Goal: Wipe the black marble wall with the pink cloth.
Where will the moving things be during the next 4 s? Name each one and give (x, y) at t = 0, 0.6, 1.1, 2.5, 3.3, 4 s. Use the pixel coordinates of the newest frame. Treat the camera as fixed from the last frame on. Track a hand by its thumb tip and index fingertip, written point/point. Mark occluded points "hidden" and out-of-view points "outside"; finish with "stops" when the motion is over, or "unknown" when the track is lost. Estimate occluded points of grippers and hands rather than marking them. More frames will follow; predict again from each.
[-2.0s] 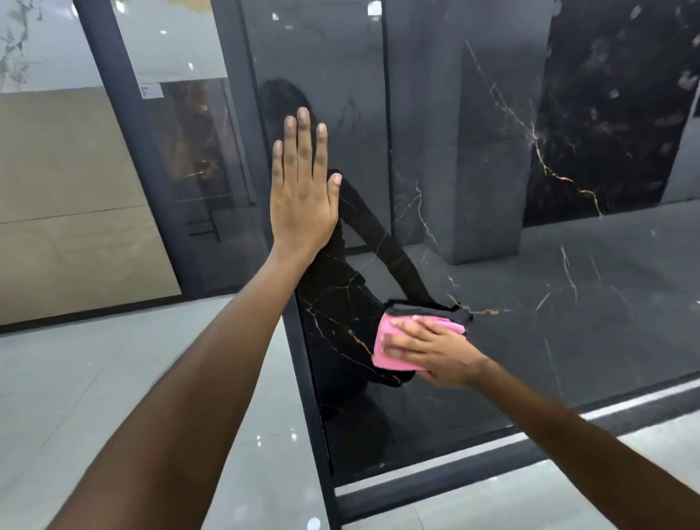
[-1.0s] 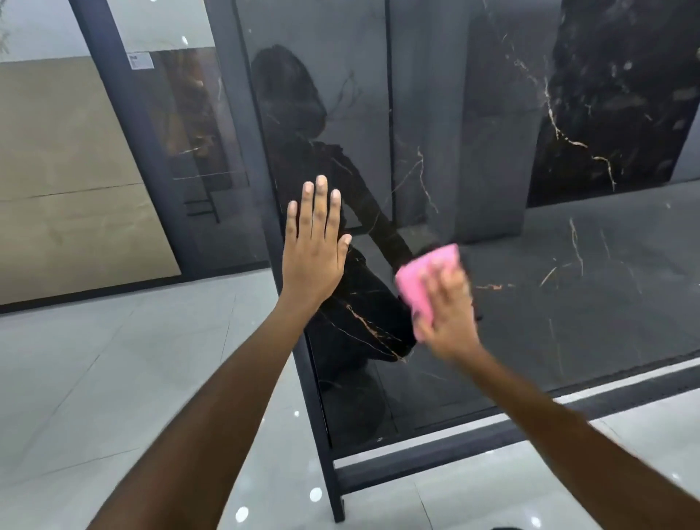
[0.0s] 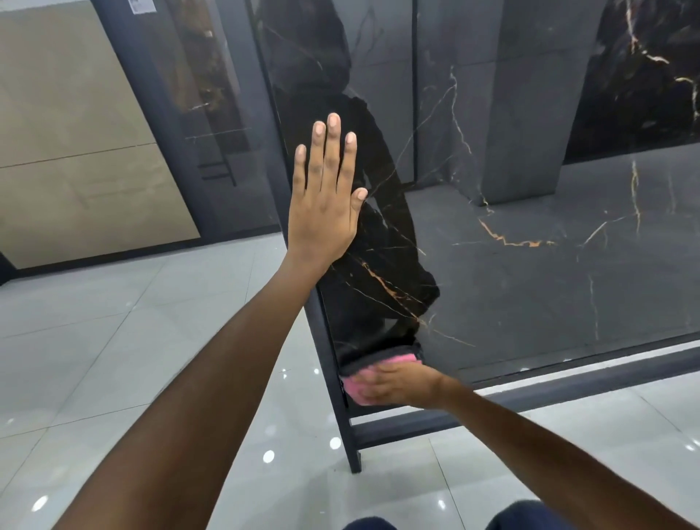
pink cloth: (380, 377) (402, 381) (435, 356) (423, 321) (540, 116) (441, 150)
left hand: (357, 179)/(343, 131) (371, 291)/(369, 253) (373, 294)/(367, 264) (371, 296)/(367, 270) (358, 126)/(332, 69) (356, 126)/(332, 69)
right hand: (426, 374)/(381, 383) (430, 374)/(386, 376) (439, 366)/(418, 342) (415, 339)/(428, 298) (497, 123)/(564, 49) (452, 150)/(433, 101)

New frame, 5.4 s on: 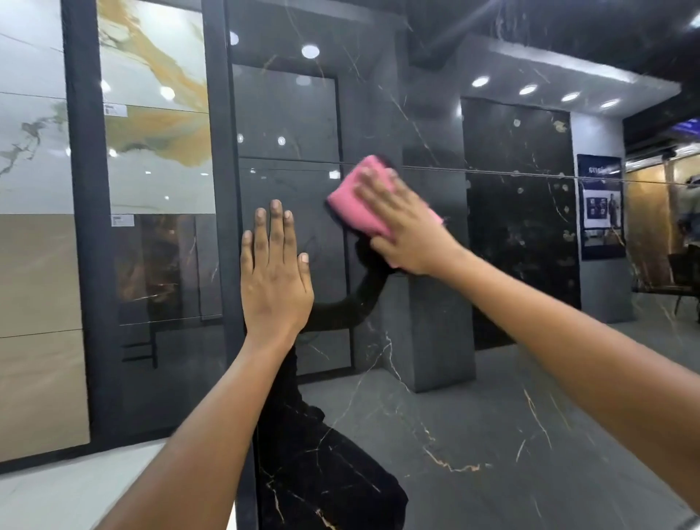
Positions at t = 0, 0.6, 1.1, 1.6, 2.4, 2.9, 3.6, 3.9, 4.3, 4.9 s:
pink cloth: (381, 208) (486, 264) (549, 245) (552, 190) (513, 409) (481, 474) (520, 355) outside (539, 447) outside
left hand: (295, 252)/(275, 209) (353, 242)/(345, 210) (390, 254)/(371, 217) (387, 254)/(369, 218) (401, 382)/(382, 348) (399, 389)/(380, 357) (405, 479)/(382, 444) (407, 480)/(390, 445) (409, 483)/(396, 450) outside/(417, 509)
right hand: (391, 224)/(388, 171) (466, 269)/(493, 241) (529, 244)/(555, 232) (519, 199)/(534, 169) (516, 397)/(487, 376) (499, 481)/(460, 491) (515, 385)/(494, 351) outside (533, 480)/(519, 440) outside

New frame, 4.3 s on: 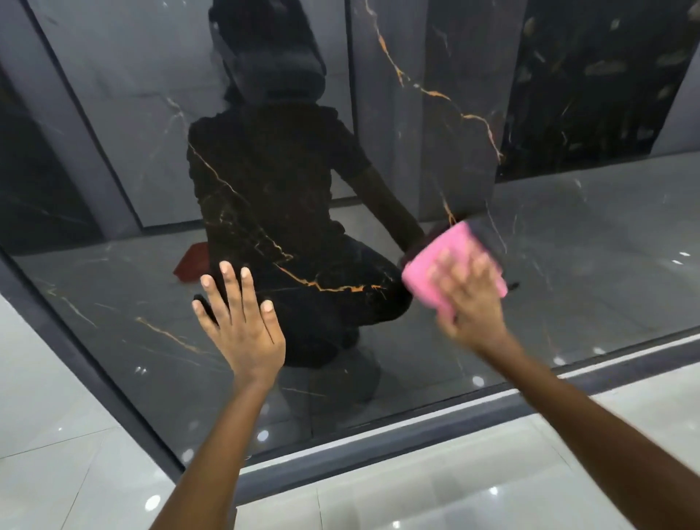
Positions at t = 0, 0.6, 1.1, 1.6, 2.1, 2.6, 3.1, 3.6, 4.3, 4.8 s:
pink cloth: (453, 270) (373, 405) (388, 426) (403, 400) (429, 349) (431, 311) (436, 276) (436, 201) (549, 72) outside
left hand: (261, 298)/(234, 264) (292, 349)/(281, 321) (316, 344)/(305, 316) (344, 331)/(337, 304) (344, 334)/(337, 307) (379, 267)/(371, 234) (343, 196)/(323, 148) (343, 200)/(322, 154) (360, 26)/outside outside
right hand: (440, 302)/(425, 261) (389, 415)/(346, 407) (401, 427)/(362, 412) (403, 390)/(442, 391) (410, 355)/(450, 326) (420, 336)/(413, 294) (434, 299)/(432, 255) (421, 238)/(423, 173) (558, 96)/(587, 20) (589, 1)/outside

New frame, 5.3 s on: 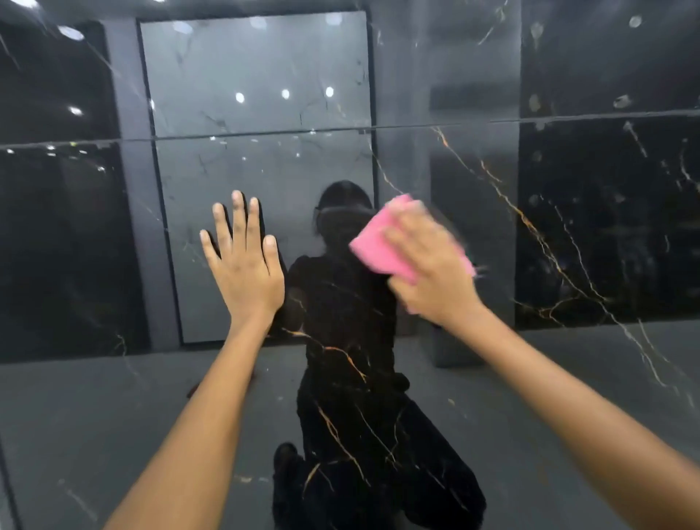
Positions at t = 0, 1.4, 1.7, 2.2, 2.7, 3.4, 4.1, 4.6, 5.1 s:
pink cloth: (407, 247) (379, 267) (627, 220) (602, 157) (604, 213) (477, 358) (513, 400) (481, 455) (459, 517)
left hand: (264, 237)/(245, 200) (300, 210)/(288, 186) (384, 229)/(362, 192) (384, 231)/(365, 193) (380, 232)/(363, 194) (381, 248)/(365, 211) (405, 396)/(393, 360) (402, 398)/(391, 363) (393, 445)/(383, 407)
right hand: (418, 259)/(413, 212) (389, 294)/(380, 236) (631, 208)/(662, 195) (564, 163)/(600, 129) (580, 219)/(618, 174) (472, 396)/(447, 358) (511, 423)/(478, 389) (484, 459)/(442, 433) outside/(426, 522)

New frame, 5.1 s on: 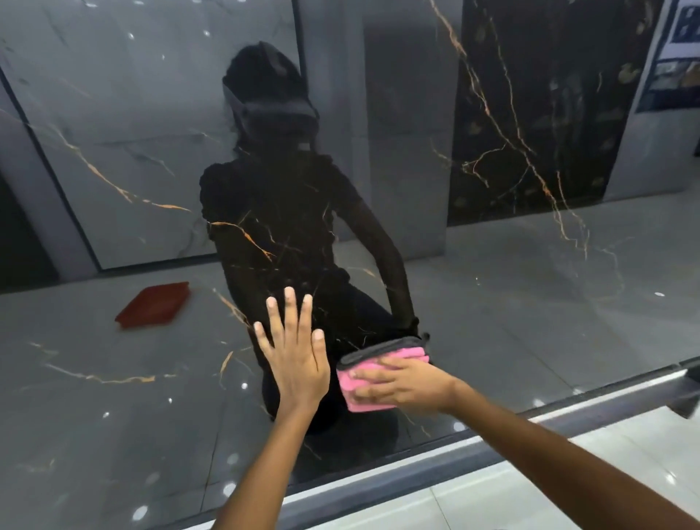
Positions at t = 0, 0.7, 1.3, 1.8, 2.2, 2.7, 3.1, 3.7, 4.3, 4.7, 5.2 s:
pink cloth: (382, 377) (421, 377) (431, 339) (493, 319) (473, 402) (492, 399) (439, 428) (488, 363) (549, 251) (567, 197) (652, 126)
left hand: (311, 324)/(297, 288) (318, 333)/(305, 303) (336, 344)/(323, 310) (341, 350)/(327, 322) (358, 371)/(352, 341) (361, 379)/(355, 351) (361, 378)/(356, 353) (365, 378)/(360, 351) (408, 270)/(396, 234) (444, 167)/(420, 131) (435, 171)/(414, 131)
right hand: (398, 386)/(351, 386) (427, 372)/(390, 364) (438, 343)/(415, 313) (477, 321)/(514, 314) (455, 398)/(492, 379) (484, 405)/(525, 388) (443, 423)/(481, 410) (480, 370)/(510, 337) (516, 258)/(549, 225) (546, 216)/(573, 163) (628, 135)/(680, 87)

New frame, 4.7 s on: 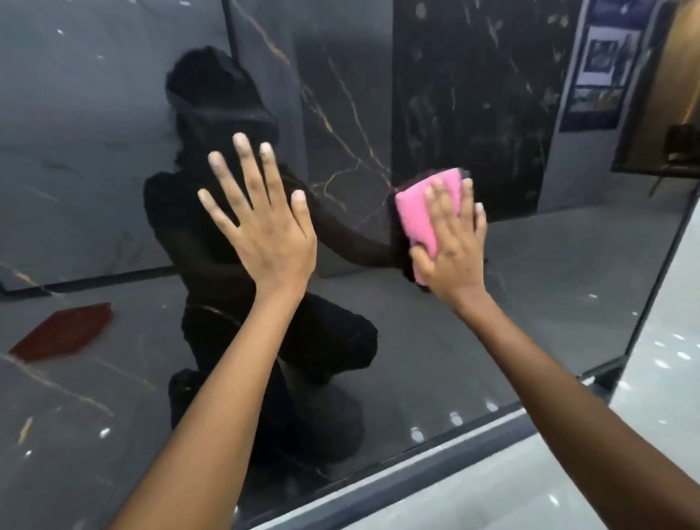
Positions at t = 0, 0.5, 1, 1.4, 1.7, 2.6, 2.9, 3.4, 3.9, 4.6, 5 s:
pink cloth: (436, 221) (513, 149) (522, 73) (428, 105) (435, 12) outside (413, 122) outside (401, 196) (502, 167) (410, 304)
left hand: (287, 190)/(252, 150) (285, 194)/(245, 149) (250, 93)/(209, 32) (252, 79)/(200, 7) (251, 81)/(201, 11) (259, 88)/(211, 21) (324, 70)/(298, 16) (358, 97)/(333, 35) (344, 171)/(325, 136) (341, 236)/(330, 194) (341, 237)/(331, 196)
right hand: (419, 240)/(439, 186) (491, 157)/(535, 111) (508, 87)/(542, 29) (445, 122)/(436, 47) (415, 51)/outside outside (414, 179)/(393, 104) (451, 30)/outside (405, 233)/(361, 196) (506, 187)/(525, 134) (417, 304)/(386, 282)

